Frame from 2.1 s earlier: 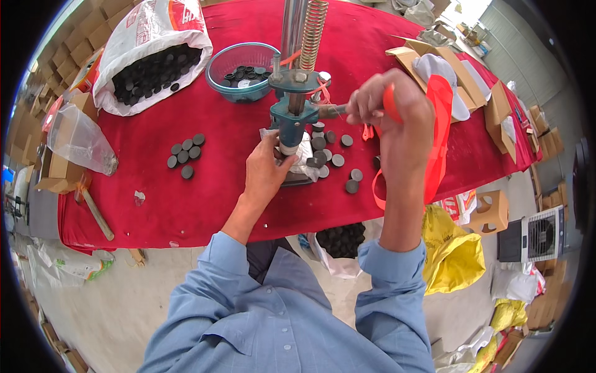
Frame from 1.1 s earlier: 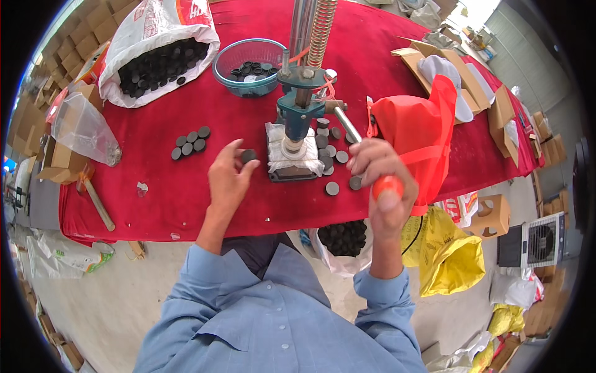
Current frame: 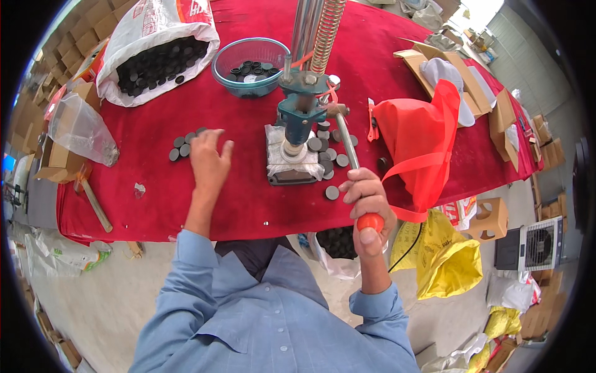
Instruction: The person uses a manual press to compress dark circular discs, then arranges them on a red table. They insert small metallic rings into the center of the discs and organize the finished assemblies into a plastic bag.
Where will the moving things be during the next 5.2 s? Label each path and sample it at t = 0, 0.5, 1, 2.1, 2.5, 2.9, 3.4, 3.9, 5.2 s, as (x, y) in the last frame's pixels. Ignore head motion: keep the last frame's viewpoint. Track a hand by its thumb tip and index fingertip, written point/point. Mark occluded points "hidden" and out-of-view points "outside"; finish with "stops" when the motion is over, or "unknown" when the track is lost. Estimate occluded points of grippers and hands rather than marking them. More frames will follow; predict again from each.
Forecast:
press lever with red knob: (354, 160) (353, 161) (367, 113) (355, 158) (364, 142) (365, 120) (358, 148) (354, 153) (363, 140)
dark round disc: (202, 131) (219, 141) (277, 149) hidden hidden hidden hidden hidden hidden
dark round disc: (197, 146) (197, 146) (197, 146) (201, 154) (262, 154) (285, 150) hidden hidden hidden
dark round disc: (190, 138) (190, 138) (190, 138) (190, 138) (190, 138) (190, 138) (189, 137) (218, 147) hidden
dark round disc: (184, 150) (184, 150) (184, 150) (184, 150) (184, 150) (184, 150) (184, 150) (184, 150) (185, 170)
left hand: (230, 144)/(222, 129) (224, 145)/(217, 130) (285, 158)/(271, 132) (204, 159)/(200, 144) (263, 161)/(251, 136) (296, 156)/(283, 129) (198, 145)/(196, 131) (222, 154)/(216, 137) (187, 172)/(182, 159)
right hand: (365, 232)/(353, 212) (362, 232)/(349, 214) (411, 103)/(377, 122) (364, 229)/(351, 209) (391, 188)/(368, 178) (410, 132)/(378, 140) (374, 217)/(359, 197) (371, 225)/(355, 206) (377, 194)/(362, 179)

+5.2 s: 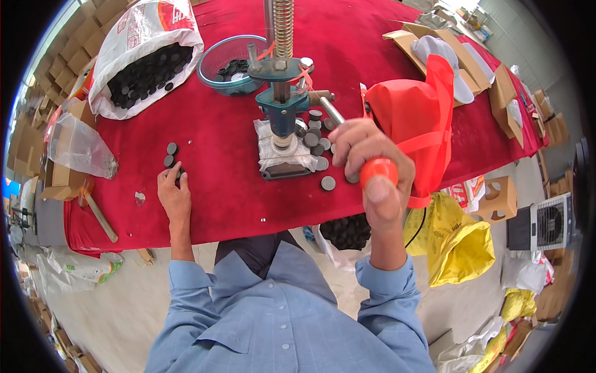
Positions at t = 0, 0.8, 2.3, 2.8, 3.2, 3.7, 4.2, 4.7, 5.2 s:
press lever with red knob: (343, 125) (343, 119) (338, 102) (337, 138) (337, 143) (337, 85) (336, 131) (339, 145) (339, 150)
dark round disc: (178, 173) (266, 151) hidden hidden hidden hidden hidden hidden hidden
dark round disc: (172, 148) (172, 148) (276, 144) hidden hidden hidden hidden hidden hidden
dark round disc: (169, 160) (169, 160) (169, 160) (168, 171) (209, 161) (266, 143) hidden hidden hidden
left hand: (185, 175)/(179, 163) (281, 149)/(267, 124) (288, 150)/(274, 124) (181, 172)/(177, 161) (224, 163)/(212, 147) (283, 150)/(267, 123) (280, 157)/(262, 130) (254, 171)/(247, 155) (256, 172)/(248, 154)
right hand: (361, 181)/(348, 167) (366, 170)/(351, 161) (389, 112)/(361, 128) (358, 211)/(347, 192) (358, 218)/(346, 199) (394, 41)/(357, 83) (371, 202)/(349, 185) (354, 220)/(343, 201) (350, 224)/(341, 204)

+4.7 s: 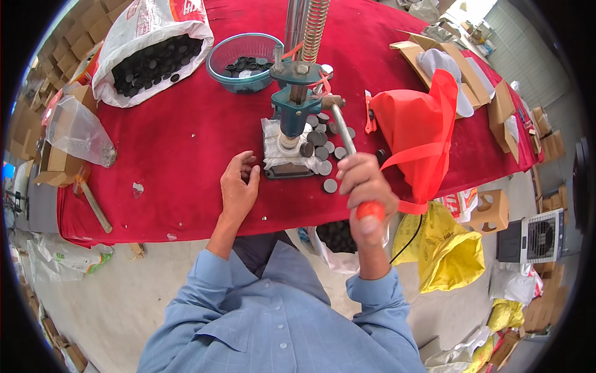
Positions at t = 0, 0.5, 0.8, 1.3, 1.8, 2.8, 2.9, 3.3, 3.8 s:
press lever with red knob: (350, 149) (349, 154) (356, 132) (356, 88) (352, 65) stops
dark round disc: hidden hidden (286, 150) (273, 163) (235, 179) (289, 194) (309, 190) hidden hidden
pile of pressed dark discs: (325, 146) (325, 146) (325, 146) (325, 146) (325, 146) (325, 146) (325, 146) (334, 151) (338, 164)
left hand: (255, 169)/(250, 153) (257, 171)/(251, 152) (289, 153)/(276, 125) (267, 174)/(262, 147) (252, 199)/(249, 172) (274, 208)/(274, 192) (289, 206)/(285, 187) (321, 201)/(311, 158) (326, 199)/(329, 163)
right hand: (362, 221)/(349, 203) (356, 225)/(346, 207) (382, 186)/(361, 173) (403, 34)/(368, 67) (341, 94)/(348, 86) (281, 208)/(284, 201) (301, 198)/(305, 190) (338, 171)/(343, 166) (285, 117)/(293, 105)

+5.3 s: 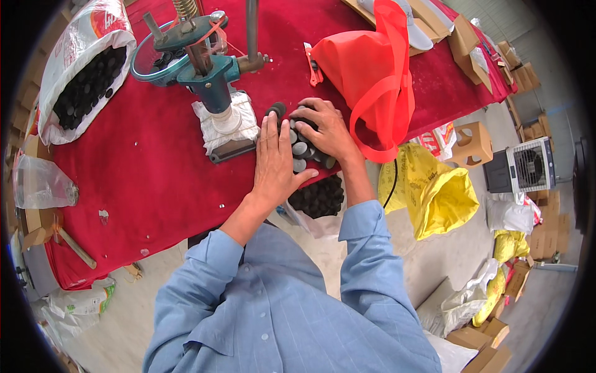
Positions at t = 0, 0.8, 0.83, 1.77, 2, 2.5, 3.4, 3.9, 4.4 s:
pile of pressed dark discs: (300, 142) (314, 142) (314, 143) (344, 152) (347, 155) (354, 158) hidden hidden hidden
left hand: (313, 172)/(286, 120) (313, 131)/(289, 100) (314, 129)/(290, 99) (328, 133)/(336, 129) (316, 131)/(337, 137) (319, 134)/(341, 146) outside/(363, 365) (133, 345)/(128, 339) (193, 142)/(194, 145)
right hand: (298, 127)/(295, 116) (322, 120)/(321, 108) (320, 118)/(319, 105) (342, 118)/(333, 114) (344, 123)/(334, 118) (345, 127)/(335, 121) (340, 132)/(333, 126) (243, 117)/(251, 83) (229, 115)/(238, 84)

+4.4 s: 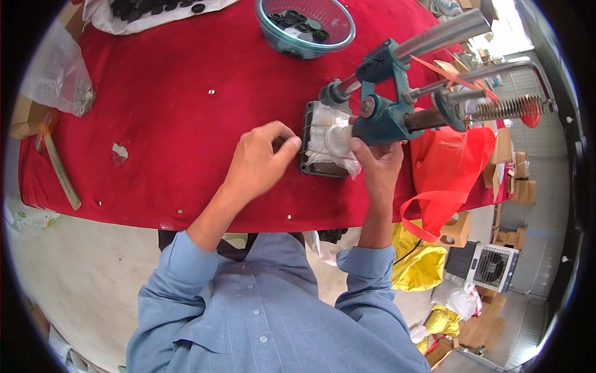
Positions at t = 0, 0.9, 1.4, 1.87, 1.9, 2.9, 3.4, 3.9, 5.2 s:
white sack of dark discs: (154, 11) (154, 11) (154, 11) (154, 11) (154, 11) (154, 11) outside outside outside
heap of dark disc caps: hidden hidden hidden hidden hidden hidden hidden (179, 5) (197, 99)
left hand: (298, 142)/(289, 141) (300, 103)/(290, 108) (297, 134)/(287, 137) (309, 156)/(312, 123) (309, 157)/(310, 123) (286, 155)/(277, 122) (139, 4)/(130, 9) (164, 4)/outside (183, 85)/(188, 69)
right hand: (349, 142)/(366, 116) (339, 139)/(356, 114) (337, 139)/(355, 111) (349, 132)/(359, 105) (348, 131)/(360, 105) (319, 173)/(333, 148) outside outside (189, 86)/(190, 61)

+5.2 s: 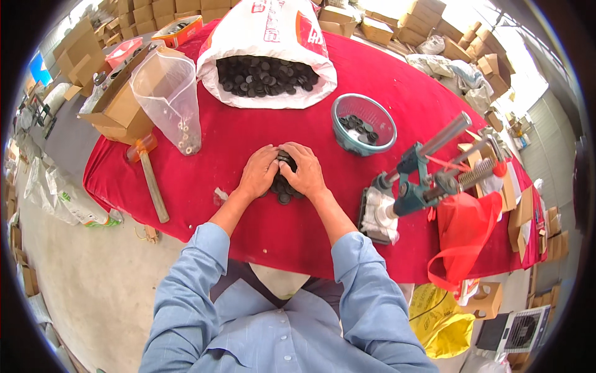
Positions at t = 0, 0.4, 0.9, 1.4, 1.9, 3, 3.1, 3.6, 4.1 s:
heap of dark disc caps: (284, 174) (284, 186) (273, 187) (286, 190) (278, 190) (288, 200) stops
dark round cap: hidden hidden hidden (333, 148) (333, 148) (333, 148) (332, 148) (321, 146) (285, 155)
left hand: (274, 161)/(278, 150) (273, 187)/(273, 164) (255, 164)/(252, 144) (284, 186)/(285, 163) (267, 193)/(267, 168) (246, 144)/(244, 137) (241, 144)/(238, 138) (246, 150)/(248, 140) (258, 159)/(264, 150)
right hand: (281, 163)/(283, 145) (278, 206)/(283, 176) (259, 168)/(270, 142) (293, 202)/(307, 174) (287, 201)/(295, 176) (336, 157)/(341, 142) (334, 157)/(339, 143) (318, 147)/(321, 140) (284, 159)/(287, 150)

